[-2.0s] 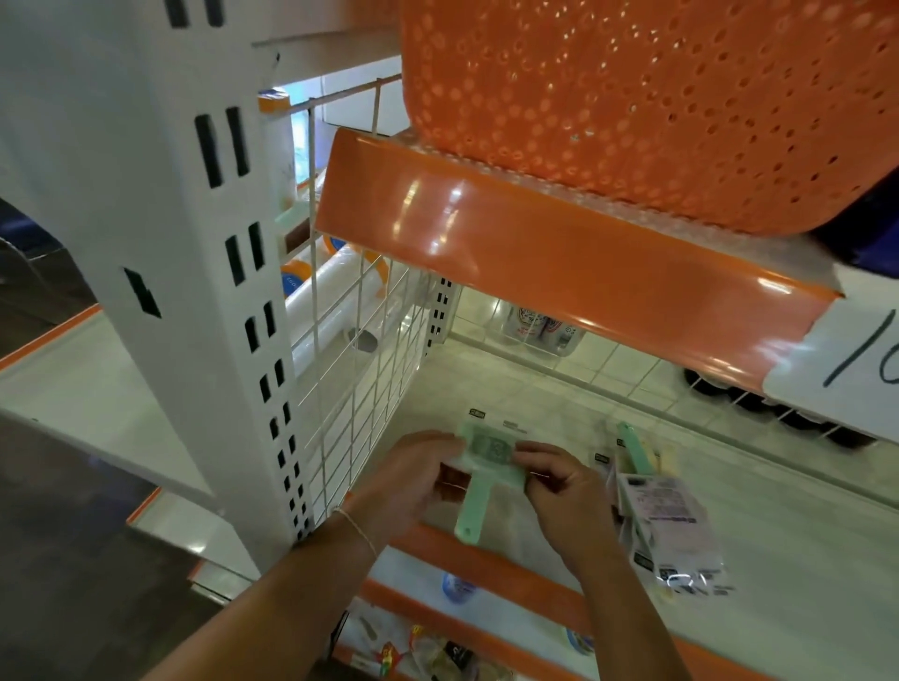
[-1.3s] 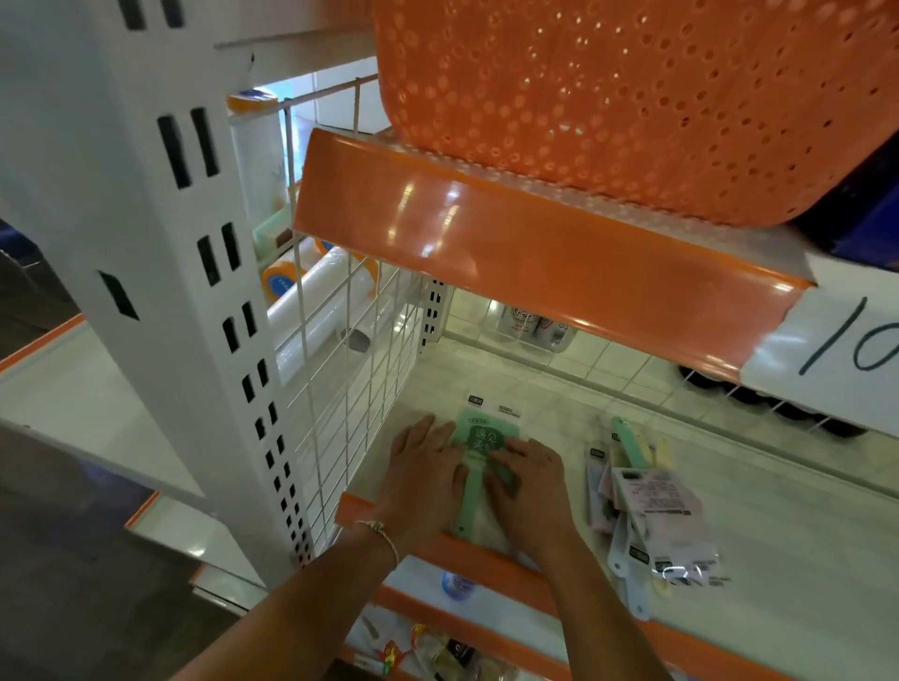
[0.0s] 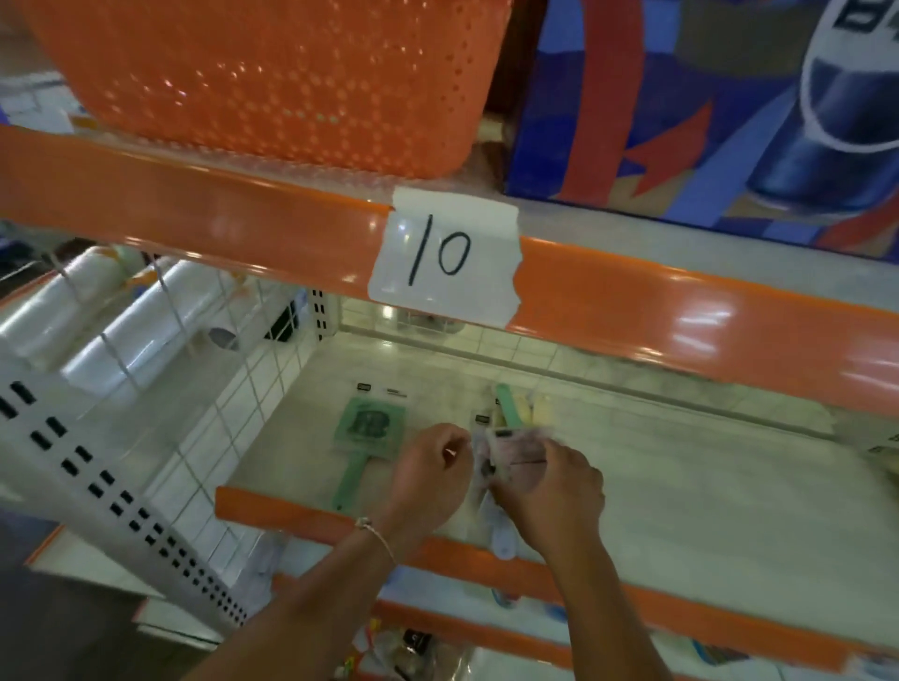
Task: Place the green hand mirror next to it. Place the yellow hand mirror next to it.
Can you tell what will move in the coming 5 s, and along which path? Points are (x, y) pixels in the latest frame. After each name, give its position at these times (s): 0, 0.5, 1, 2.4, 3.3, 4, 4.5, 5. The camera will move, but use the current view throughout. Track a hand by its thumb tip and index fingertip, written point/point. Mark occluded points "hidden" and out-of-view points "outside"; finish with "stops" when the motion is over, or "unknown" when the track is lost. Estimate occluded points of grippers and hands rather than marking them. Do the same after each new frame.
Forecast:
green hand mirror: (515, 452) (523, 460) (452, 457) (367, 428) (364, 431) (375, 429) stops
left hand: (467, 444)/(475, 452) (481, 466)/(493, 429) (404, 452)/(434, 424) (341, 433)/(337, 437) (330, 437)/(330, 452) (401, 424)/(401, 417) (512, 457)/(516, 458) (518, 462)/(518, 458)
right hand: (485, 473)/(530, 442) (488, 482)/(518, 433) (504, 459)/(489, 453) (398, 432)/(398, 435) (387, 445)/(389, 464) (482, 434)/(487, 418) (537, 479)/(561, 465) (542, 495)/(578, 463)

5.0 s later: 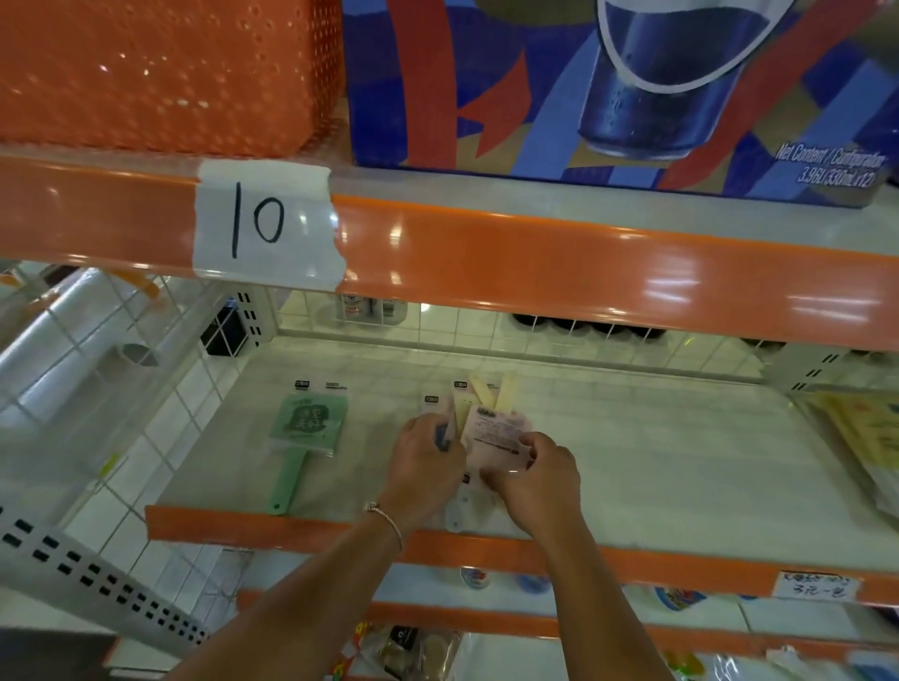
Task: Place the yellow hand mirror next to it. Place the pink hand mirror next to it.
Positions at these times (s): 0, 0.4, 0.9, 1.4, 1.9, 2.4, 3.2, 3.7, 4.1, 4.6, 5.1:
yellow hand mirror: (496, 435) (497, 430) (463, 428) (408, 419) (391, 450) (401, 428) (365, 436) stops
yellow hand mirror: hidden hidden hidden (522, 442) (522, 442) (522, 442) (522, 442) (522, 442) (522, 442) (517, 438) (469, 432)
left hand: (455, 441)/(454, 436) (463, 450)/(472, 443) (432, 429)/(431, 431) (348, 436)/(358, 443) (359, 443)/(371, 453) (295, 407)/(299, 436) (249, 433)/(253, 443) (248, 433)/(249, 447) (239, 431)/(244, 430) (428, 445)/(432, 434) (441, 421)/(454, 446)
right hand: (482, 469)/(517, 434) (496, 454)/(518, 427) (478, 446)/(489, 421) (423, 451)/(424, 435) (434, 438)/(415, 413) (422, 433)/(439, 408) (376, 440)/(396, 443) (378, 448)/(393, 449) (451, 419)/(460, 411) (492, 457)/(535, 422) (448, 470)/(481, 418)

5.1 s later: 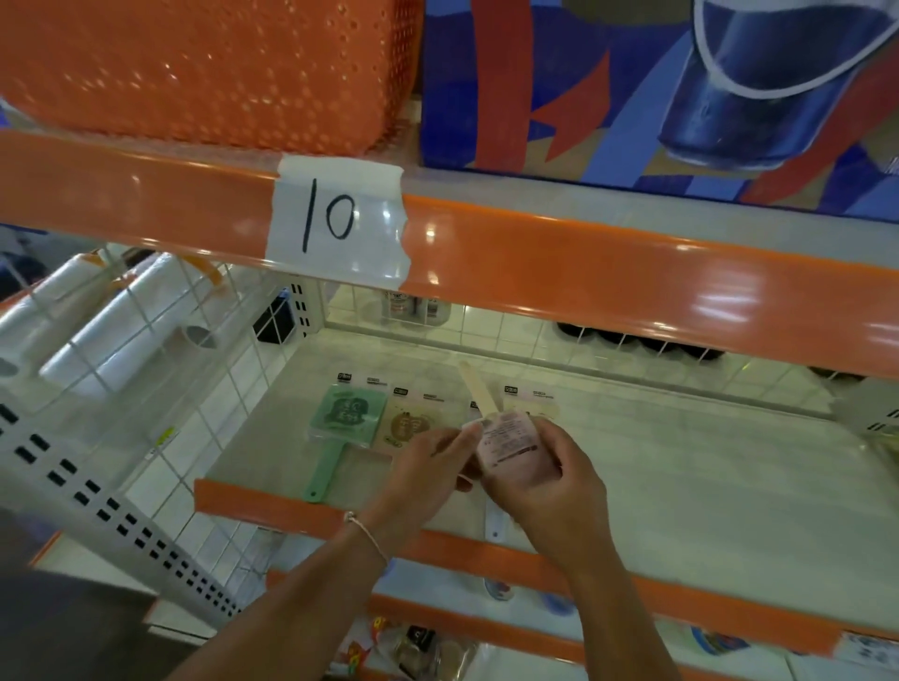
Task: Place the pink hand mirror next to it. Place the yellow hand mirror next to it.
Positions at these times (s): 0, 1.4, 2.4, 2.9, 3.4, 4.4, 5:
yellow hand mirror: (507, 441) (439, 456) (409, 428) (400, 432) (400, 432) (393, 428) (393, 428)
yellow hand mirror: (523, 404) (523, 404) (523, 404) (523, 404) (523, 404) (528, 430) (484, 410)
left hand: (479, 427)/(490, 453) (403, 435)/(415, 455) (308, 423)/(306, 445) (310, 431)/(303, 443) (312, 429)/(304, 438) (453, 434)/(454, 414) (446, 396)/(458, 413)
right hand: (483, 477)/(520, 427) (464, 447)/(471, 426) (436, 419)/(450, 419) (417, 443)/(429, 454) (418, 446)/(423, 450) (498, 443)/(540, 431) (452, 442)/(489, 417)

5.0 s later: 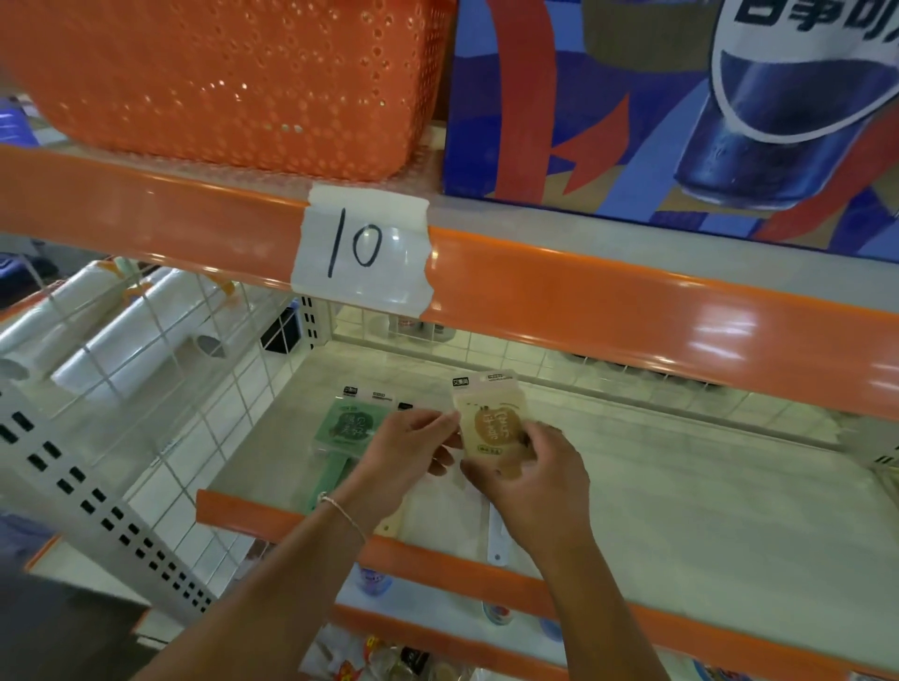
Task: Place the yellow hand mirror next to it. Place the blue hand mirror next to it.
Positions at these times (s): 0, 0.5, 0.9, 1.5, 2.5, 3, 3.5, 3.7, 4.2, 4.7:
yellow hand mirror: (494, 434) (423, 444) (446, 431) (415, 452) stops
left hand: (453, 415)/(464, 433) (393, 411)/(403, 424) (325, 397)/(334, 410) (327, 444)/(322, 430) (328, 445)/(314, 428) (325, 443)/(315, 428) (322, 440)/(312, 432) (322, 440)/(314, 434) (320, 443)/(316, 440) (317, 442)/(314, 433)
right hand: (459, 462)/(496, 437) (454, 447)/(471, 422) (465, 438)/(485, 419) (430, 451)/(452, 440) (419, 464)/(438, 435) (403, 479)/(419, 509) (373, 492)/(412, 491) (377, 493)/(407, 496) (378, 491)/(421, 468) (445, 531)/(449, 567)

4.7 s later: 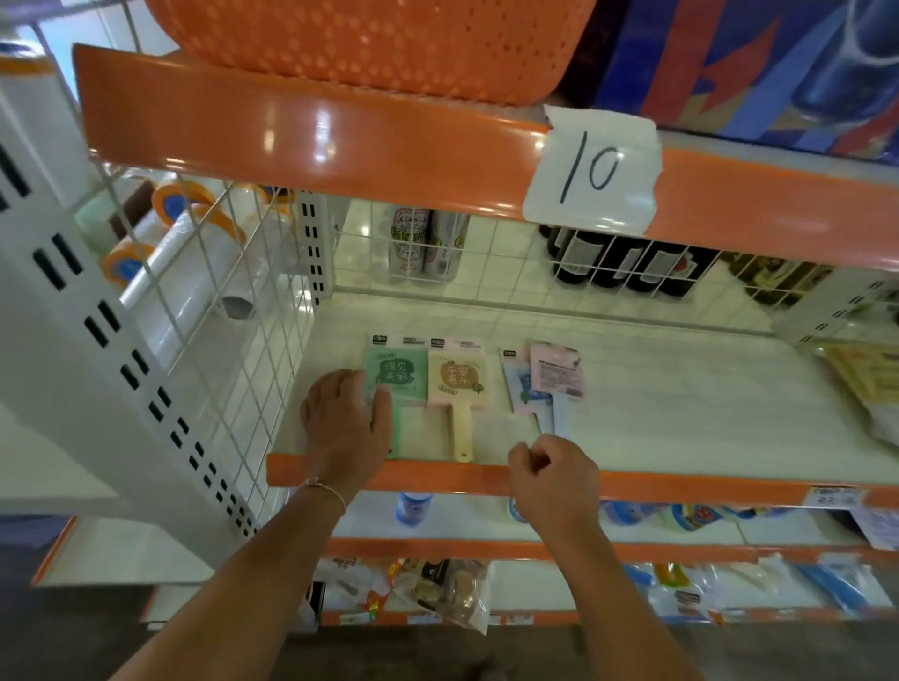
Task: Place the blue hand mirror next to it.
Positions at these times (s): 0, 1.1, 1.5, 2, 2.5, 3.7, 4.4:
blue hand mirror: (558, 378) (613, 379) (611, 378) (611, 378) (611, 378) (611, 378) (605, 370)
left hand: (381, 390)/(365, 383) (547, 414)/(545, 396) (411, 371)/(407, 360) (394, 380)/(368, 366) (383, 383)/(361, 371) (391, 378)/(365, 372) (489, 365)/(472, 349)
right hand: (521, 446)/(534, 474) (609, 415)/(611, 410) (546, 416)/(543, 399) (523, 418)/(522, 404) (505, 391)/(510, 367) (535, 381)/(529, 368) (586, 383)/(607, 364)

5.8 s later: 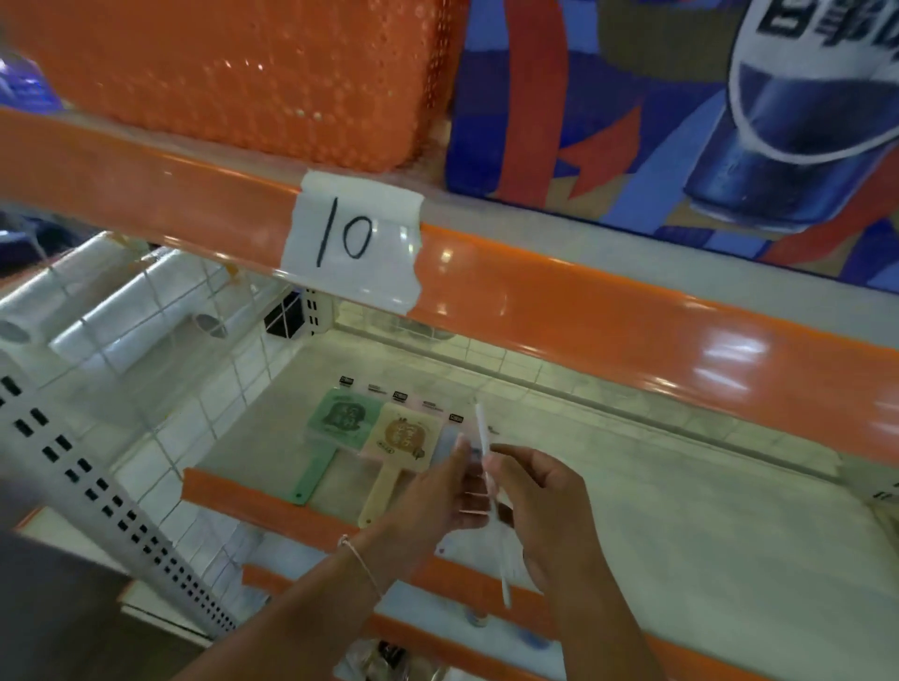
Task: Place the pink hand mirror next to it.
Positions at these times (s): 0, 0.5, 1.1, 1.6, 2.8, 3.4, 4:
blue hand mirror: (490, 480) (439, 451) (480, 454) (466, 463) (458, 461) (457, 461) (447, 461)
left hand: (467, 437)/(498, 476) (421, 429)/(417, 444) (344, 402)/(348, 403) (300, 417)/(301, 413) (303, 420)/(302, 423) (300, 419)/(300, 421) (294, 416)/(295, 417)
right hand: (488, 463)/(480, 460) (487, 458)/(454, 461) (498, 465)/(500, 454) (484, 468)/(490, 475) (477, 469)/(479, 476) (492, 480)/(498, 471) (425, 508)/(463, 500)

